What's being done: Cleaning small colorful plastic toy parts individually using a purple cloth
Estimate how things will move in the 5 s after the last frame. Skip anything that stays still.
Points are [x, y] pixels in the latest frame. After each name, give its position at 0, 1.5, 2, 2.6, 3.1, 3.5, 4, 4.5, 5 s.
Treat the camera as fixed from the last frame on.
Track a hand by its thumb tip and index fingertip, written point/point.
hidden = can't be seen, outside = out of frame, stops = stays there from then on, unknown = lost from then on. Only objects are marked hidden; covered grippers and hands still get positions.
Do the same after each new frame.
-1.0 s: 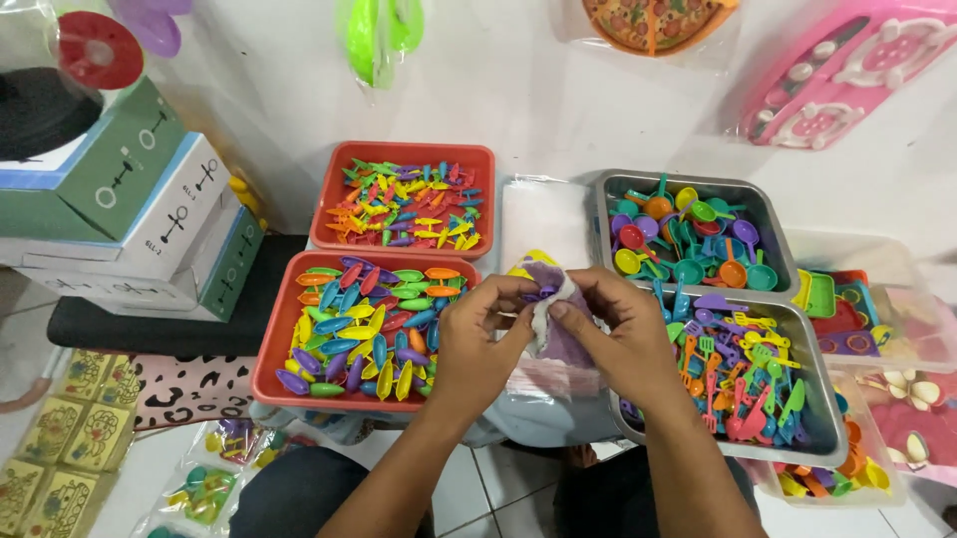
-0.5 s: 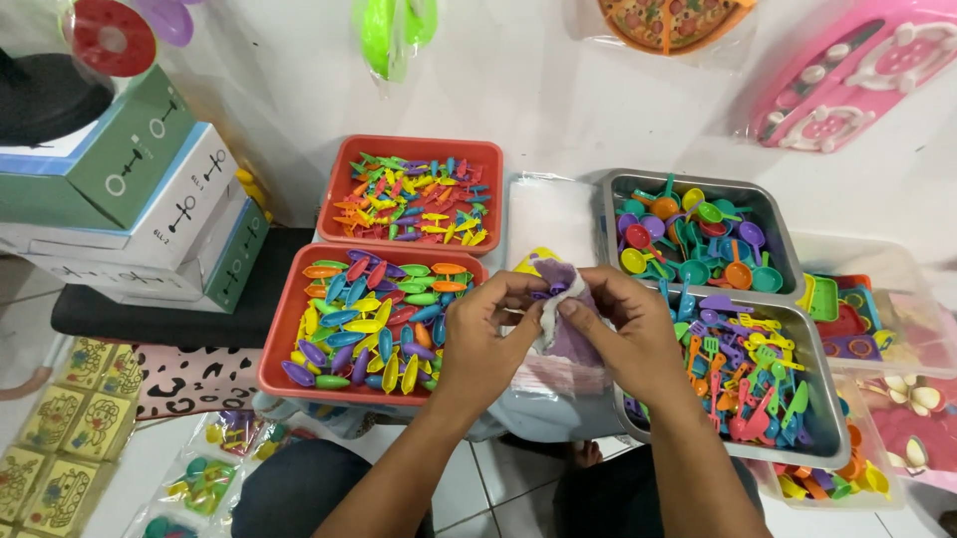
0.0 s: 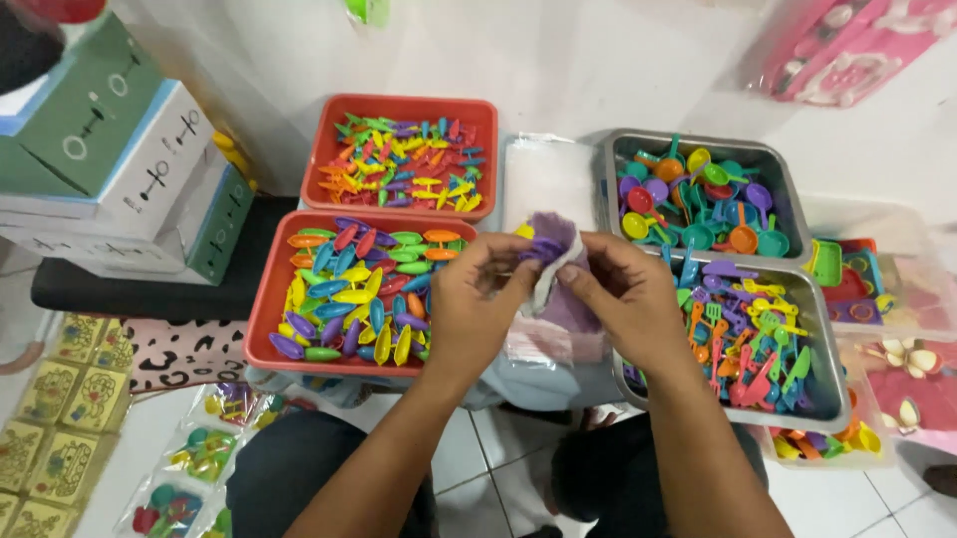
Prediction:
purple cloth: [562, 278] [563, 283] [575, 292] [570, 286] [570, 289] [570, 288] [574, 288] [583, 272] [592, 265]
small purple plastic toy piece: [540, 253] [548, 244] [568, 244] [561, 239] [562, 241] [562, 241] [566, 243] [580, 222] [577, 209]
left hand: [537, 272]/[537, 253] [539, 264]/[540, 251] [553, 268]/[554, 253] [552, 262]/[555, 251] [552, 264]/[554, 251] [552, 265]/[553, 252] [553, 263]/[559, 247] [569, 243]/[564, 221] [578, 237]/[575, 229]
right hand: [565, 277]/[560, 250] [560, 272]/[559, 246] [566, 269]/[569, 254] [569, 266]/[568, 259] [568, 267]/[567, 258] [566, 268]/[566, 261] [577, 261]/[575, 250] [589, 257]/[586, 228] [626, 255]/[614, 210]

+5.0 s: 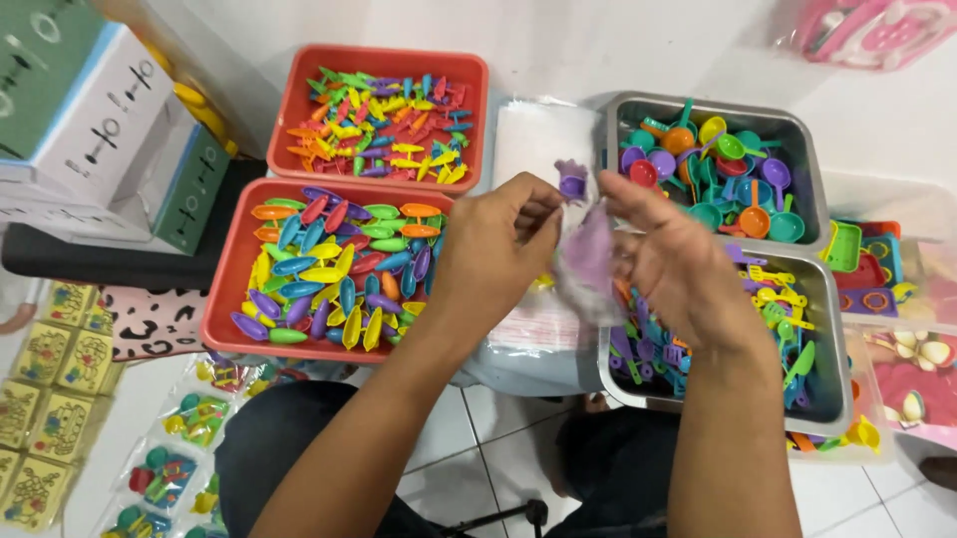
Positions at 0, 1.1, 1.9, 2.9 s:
purple cloth: [586, 251] [604, 244] [600, 258] [638, 165]
small purple plastic toy piece: [571, 187] [551, 197] hidden [543, 255]
left hand: [572, 220]/[568, 210] [543, 243]/[544, 220] [581, 227]/[574, 229] [511, 293]/[514, 261]
right hand: [626, 240]/[615, 188] [592, 264]/[590, 233] [630, 235]/[638, 232] [653, 132]/[664, 114]

